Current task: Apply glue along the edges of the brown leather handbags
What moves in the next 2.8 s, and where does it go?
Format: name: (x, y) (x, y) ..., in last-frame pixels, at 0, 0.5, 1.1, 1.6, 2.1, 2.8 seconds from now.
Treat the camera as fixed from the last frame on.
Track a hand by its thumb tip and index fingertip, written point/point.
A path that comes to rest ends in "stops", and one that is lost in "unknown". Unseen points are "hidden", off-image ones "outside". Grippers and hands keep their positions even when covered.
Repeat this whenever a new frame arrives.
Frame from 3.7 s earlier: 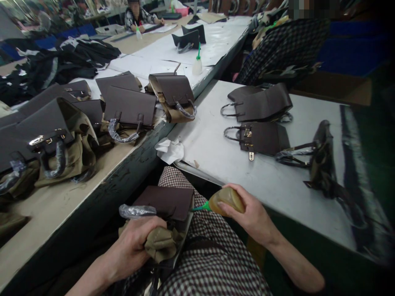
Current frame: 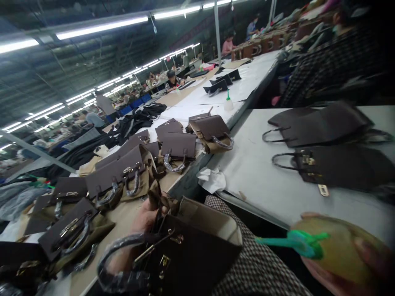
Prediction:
amber glue bottle with green nozzle: hidden hidden (334, 269) (229, 240) (230, 252) (259, 258)
brown leather handbag with olive lining: (188, 251) (202, 238) (212, 229) (206, 222) (199, 226) (208, 244)

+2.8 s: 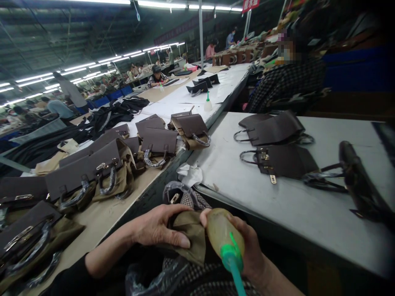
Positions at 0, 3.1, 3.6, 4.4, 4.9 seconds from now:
amber glue bottle with green nozzle: (225, 235) hidden (247, 215) (241, 204) (247, 211)
brown leather handbag with olive lining: (184, 230) hidden hidden (179, 241) (181, 243)

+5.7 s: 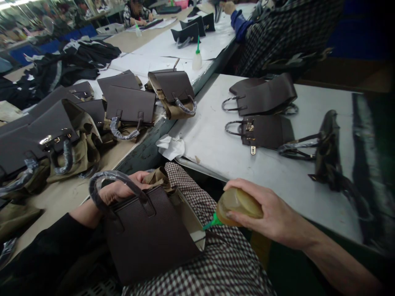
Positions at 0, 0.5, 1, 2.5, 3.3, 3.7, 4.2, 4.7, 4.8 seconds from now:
amber glue bottle with green nozzle: (238, 207) (237, 205) (237, 211) (247, 195) (229, 197) (230, 198) (229, 207) (230, 209) (230, 210)
brown leather handbag with olive lining: (152, 230) (154, 234) (152, 234) (167, 210) (169, 214) (169, 215) (165, 222) stops
left hand: (158, 192)/(158, 190) (159, 194)/(162, 192) (158, 196)/(162, 193) (147, 220)/(149, 218) (155, 228)/(158, 227) (153, 234)/(159, 232) (143, 249)/(162, 242) stops
right hand: (229, 210)/(226, 191) (229, 211)/(228, 187) (227, 216)/(224, 192) (246, 192)/(246, 182) (224, 196)/(226, 185) (226, 197)/(227, 187) (223, 205)/(225, 194) (226, 202)/(228, 197) (226, 204)/(226, 201)

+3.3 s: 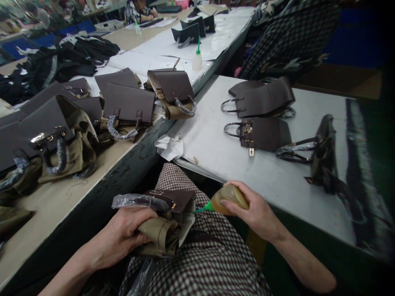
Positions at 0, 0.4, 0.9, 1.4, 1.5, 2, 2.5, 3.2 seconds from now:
amber glue bottle with green nozzle: (228, 200) (229, 201) (229, 210) (230, 212) (229, 214) (234, 237) (238, 227) (239, 235)
brown leather handbag with olive lining: (168, 218) (167, 219) (163, 225) (164, 226) (163, 224) (164, 222) (165, 219) (166, 217)
left hand: (153, 232)/(156, 231) (151, 239)/(156, 237) (140, 254)/(159, 247) (140, 257)/(162, 249) (140, 256)/(161, 247) (149, 246)/(160, 241) stops
right hand: (224, 199)/(225, 188) (225, 200)/(227, 189) (222, 209)/(224, 197) (225, 205)/(227, 200) (225, 207)/(225, 203) (231, 226)/(223, 218) (235, 220)/(231, 213) (237, 226)/(229, 216)

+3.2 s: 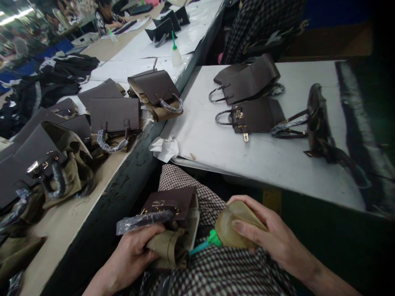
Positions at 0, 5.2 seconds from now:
brown leather handbag with olive lining: (168, 220) (194, 76)
left hand: (154, 249)/(167, 243) (163, 212)/(169, 211)

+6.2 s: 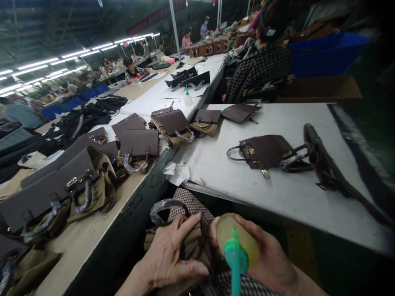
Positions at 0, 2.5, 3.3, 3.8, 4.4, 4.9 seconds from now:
amber glue bottle with green nozzle: (236, 243) (201, 237) hidden hidden (235, 213) (221, 206)
brown leather handbag with olive lining: (182, 247) hidden hidden hidden (168, 250) (171, 253)
right hand: (234, 217)/(220, 227) (198, 243)/(202, 211) unknown

